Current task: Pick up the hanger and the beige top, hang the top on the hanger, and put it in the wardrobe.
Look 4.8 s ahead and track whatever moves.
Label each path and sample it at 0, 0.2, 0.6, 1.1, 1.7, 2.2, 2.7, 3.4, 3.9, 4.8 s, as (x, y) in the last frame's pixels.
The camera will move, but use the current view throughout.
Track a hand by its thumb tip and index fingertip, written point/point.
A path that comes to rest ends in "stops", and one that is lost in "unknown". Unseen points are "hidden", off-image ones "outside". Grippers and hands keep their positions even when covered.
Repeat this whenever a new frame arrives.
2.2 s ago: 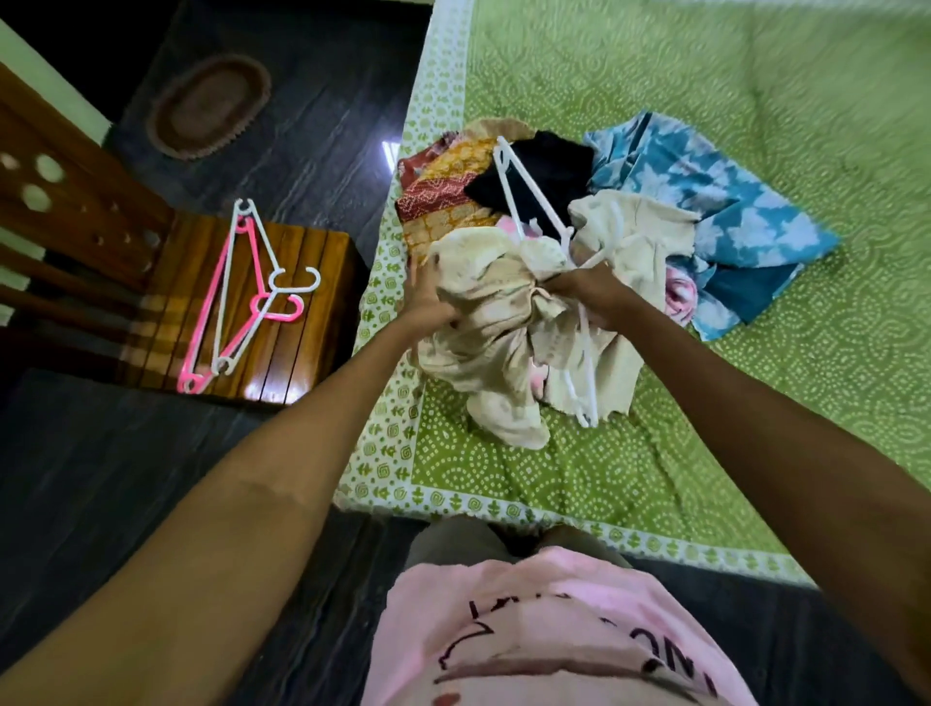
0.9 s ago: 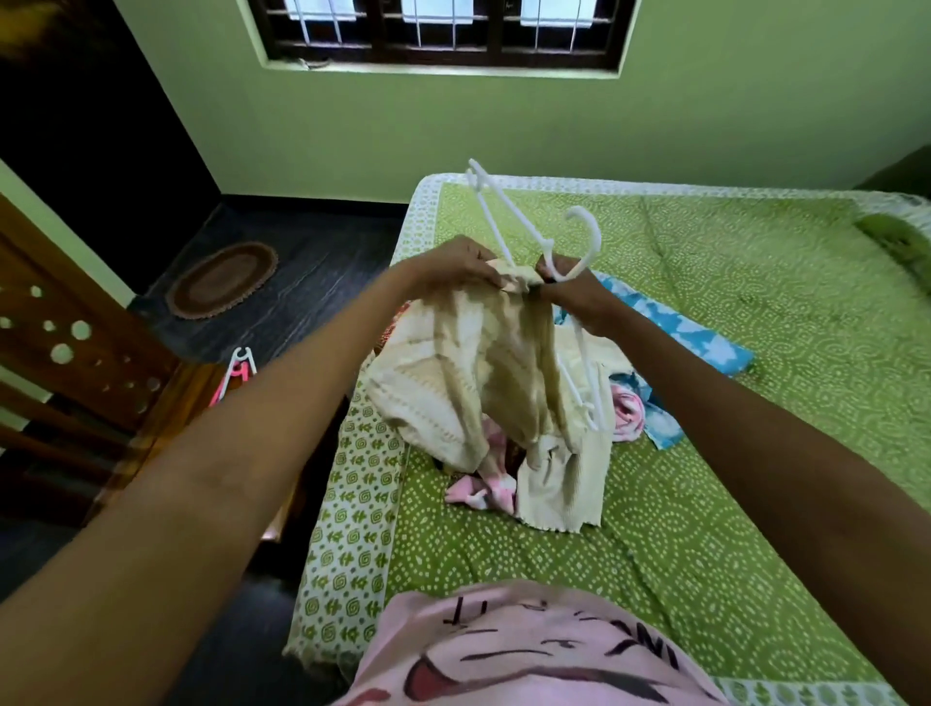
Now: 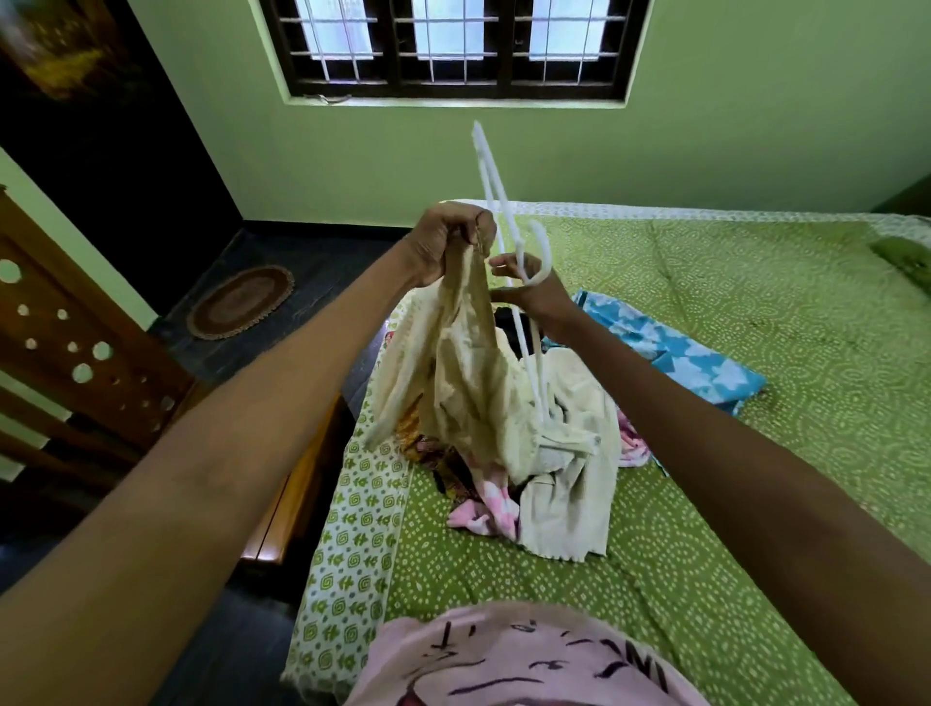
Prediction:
beige striped V-neck top: (463, 364) (459, 367) (480, 397) (477, 403) (466, 420) (461, 420) (450, 405) (451, 420) (444, 418) (468, 406)
white plastic hanger: (516, 277) (493, 285) (560, 271) (579, 307) (558, 401) (528, 373) (487, 318) (435, 340) (425, 334) (464, 298)
left hand: (484, 239)/(482, 245) (476, 246)/(464, 236) (409, 311)/(390, 310) (422, 324)/(443, 297) (420, 335)/(433, 302) (519, 377)/(528, 345) (477, 289)/(441, 309) (426, 290)/(394, 319) (414, 308)/(379, 345) (475, 283)/(424, 312)
right hand: (489, 303)/(494, 276) (478, 310)/(484, 302) (527, 307)/(544, 294) (577, 284)/(570, 299) (552, 377)/(546, 386) (520, 354)/(518, 360) (521, 339)/(490, 348) (507, 366)/(521, 367) (569, 358)/(551, 354) (504, 317)/(503, 313)

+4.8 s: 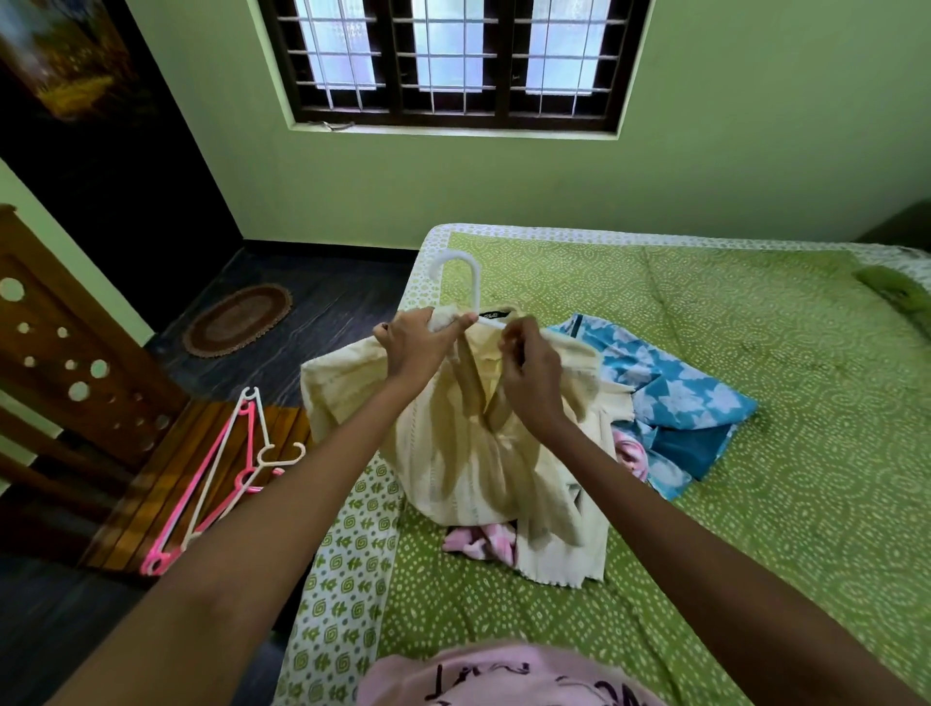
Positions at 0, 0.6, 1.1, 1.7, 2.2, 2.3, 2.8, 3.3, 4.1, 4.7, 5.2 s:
beige striped V-neck top: (468, 429) (484, 443) (501, 438) (497, 443) (507, 432) (511, 430) (519, 413) (537, 423) (483, 417) (505, 410) (494, 416)
white plastic hanger: (465, 323) (448, 331) (458, 326) (462, 323) (494, 312) (505, 312) (559, 295) (553, 296) (476, 291) (484, 282) (492, 289)
left hand: (476, 309)/(426, 336) (437, 305)/(408, 343) (432, 295)/(406, 334) (437, 275)/(399, 315) (454, 291)/(450, 318) (457, 313)/(457, 311) (421, 298)/(420, 300) (454, 306)/(452, 295) (456, 245)/(423, 289) (461, 243)/(423, 281) (475, 247)/(433, 282)
right hand: (504, 342)/(503, 338) (594, 349)/(594, 342) (586, 307)/(591, 324) (600, 357)/(598, 349) (549, 314)/(555, 328) (552, 322)/(563, 329) (611, 307)/(609, 303) (621, 308)/(619, 309) (611, 358)/(644, 335) (673, 287)/(670, 306) (624, 315)/(615, 310)

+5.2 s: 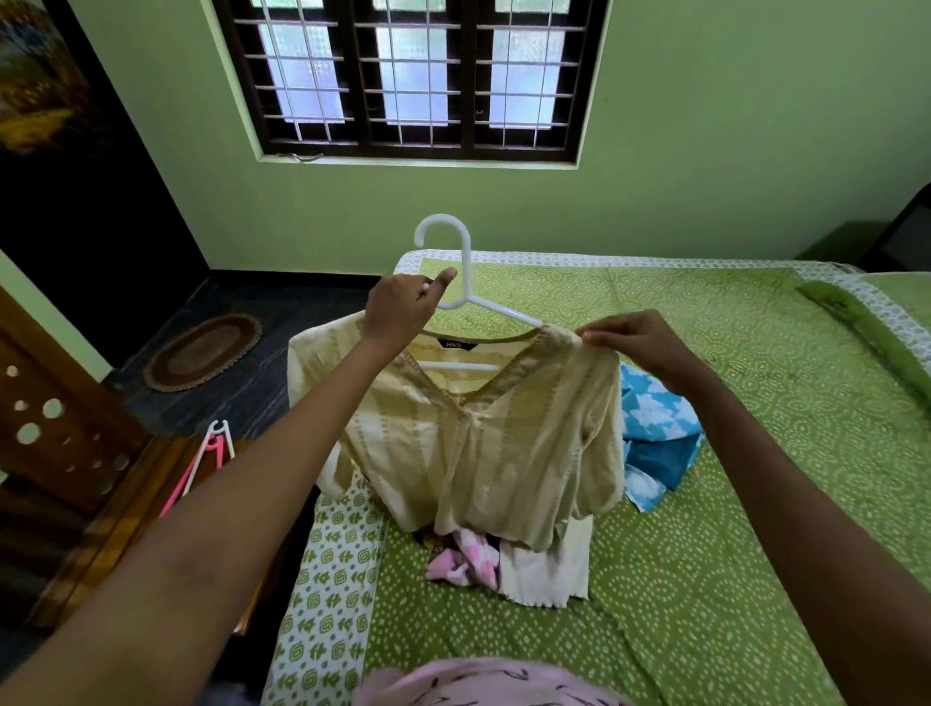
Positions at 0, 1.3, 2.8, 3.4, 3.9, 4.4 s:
beige striped V-neck top: (473, 437) (490, 421) (544, 391) (758, 550) outside outside
white plastic hanger: (465, 313) (499, 271) (609, 246) outside outside hidden
left hand: (448, 273)/(408, 308) (450, 251)/(438, 258) (481, 249)/(475, 242) (732, 338)/(695, 341) outside outside
right hand: (591, 334)/(583, 329) (589, 299)/(589, 301) (716, 287)/(719, 277) outside unknown

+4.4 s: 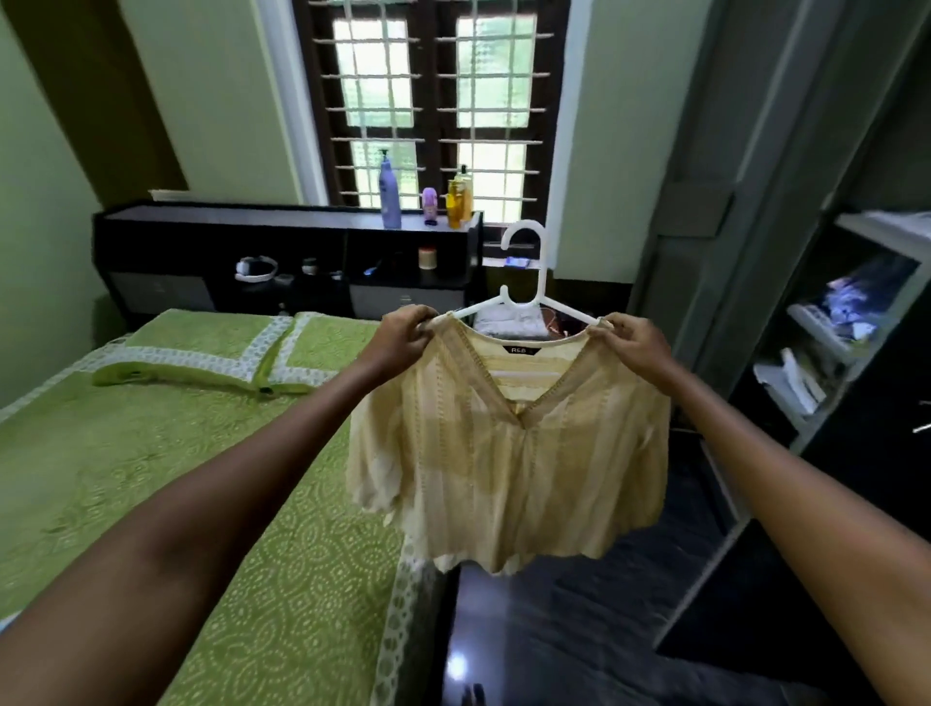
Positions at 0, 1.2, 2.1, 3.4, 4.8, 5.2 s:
beige striped V-neck top: (512, 459) (745, 307) outside outside outside outside
white plastic hanger: (524, 317) (812, 193) outside outside outside outside
left hand: (419, 337)/(425, 324) (743, 192)/(765, 171) outside outside outside outside
right hand: (589, 333)/(587, 337) (842, 192)/(850, 192) outside outside unknown

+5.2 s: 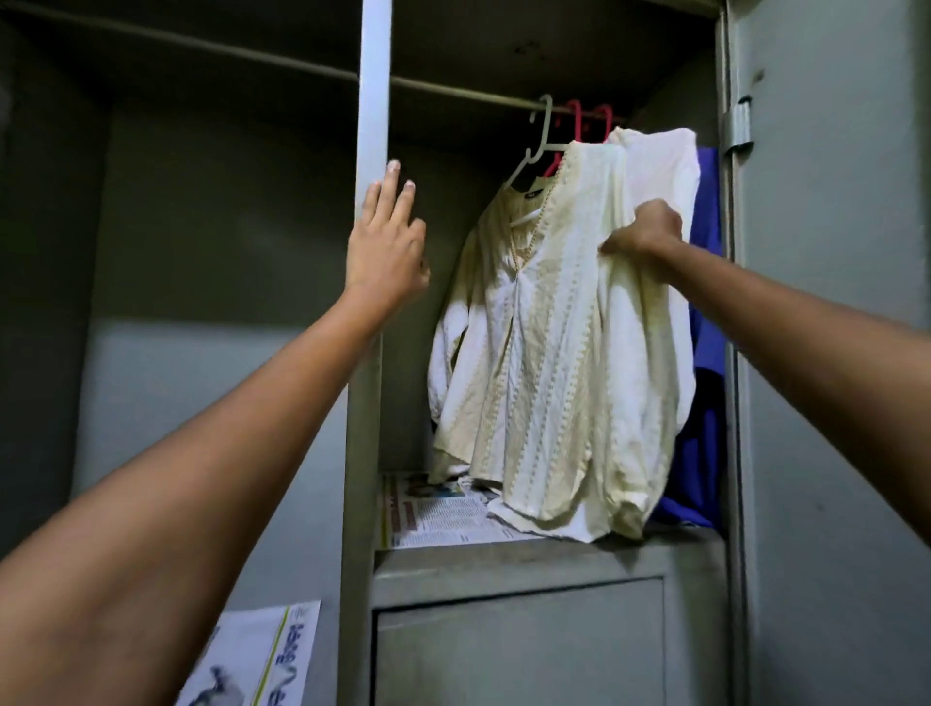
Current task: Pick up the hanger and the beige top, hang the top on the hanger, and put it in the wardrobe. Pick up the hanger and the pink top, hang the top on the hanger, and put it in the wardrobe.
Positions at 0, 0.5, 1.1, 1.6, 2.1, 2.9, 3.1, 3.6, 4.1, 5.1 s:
beige striped V-neck top: (545, 349) (541, 375) hidden hidden hidden hidden hidden hidden hidden hidden
left hand: (428, 253)/(414, 231) (602, 603)/(574, 528) unknown
right hand: (598, 242)/(632, 226) (639, 504)/(660, 507) unknown

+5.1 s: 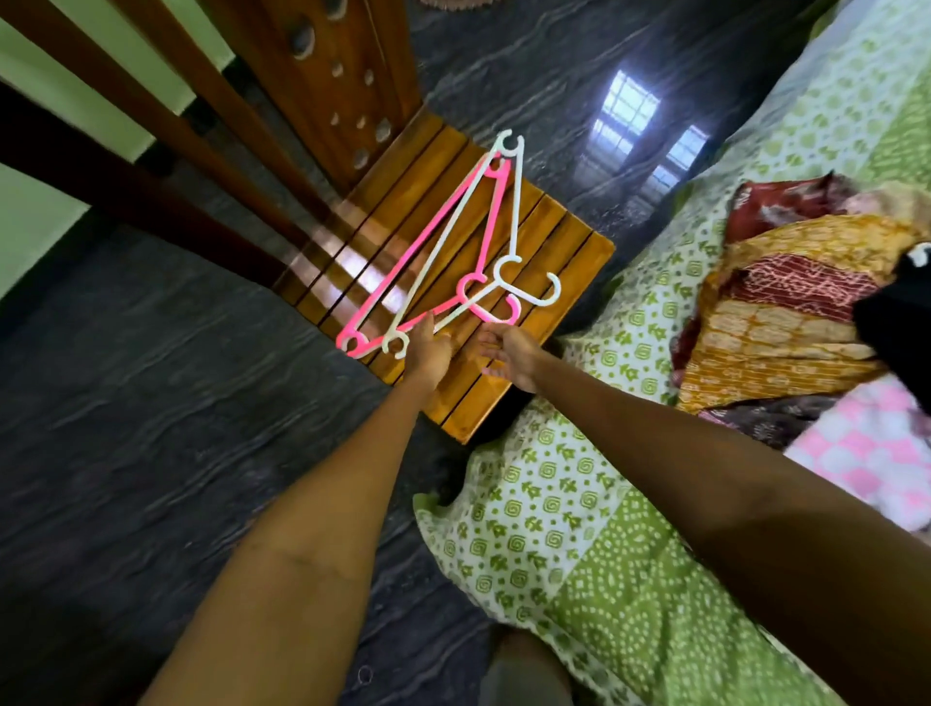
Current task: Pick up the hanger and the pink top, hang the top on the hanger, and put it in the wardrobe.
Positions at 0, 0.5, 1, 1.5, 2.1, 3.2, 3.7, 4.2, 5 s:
white plastic hanger: (473, 255) (485, 257) (538, 293) (744, 495) outside outside outside outside hidden
pink and white checked top: (873, 451) (873, 451) (873, 451) (873, 451) (873, 451) (891, 534) outside outside outside
left hand: (444, 336)/(432, 312) (449, 333)/(448, 322) (511, 321)/(488, 293) (699, 468)/(705, 470) (875, 562)/(868, 553) outside outside outside outside
right hand: (489, 328)/(473, 335) (473, 301)/(467, 304) (584, 343)/(568, 340) (783, 529)/(789, 552) outside outside outside outside unknown

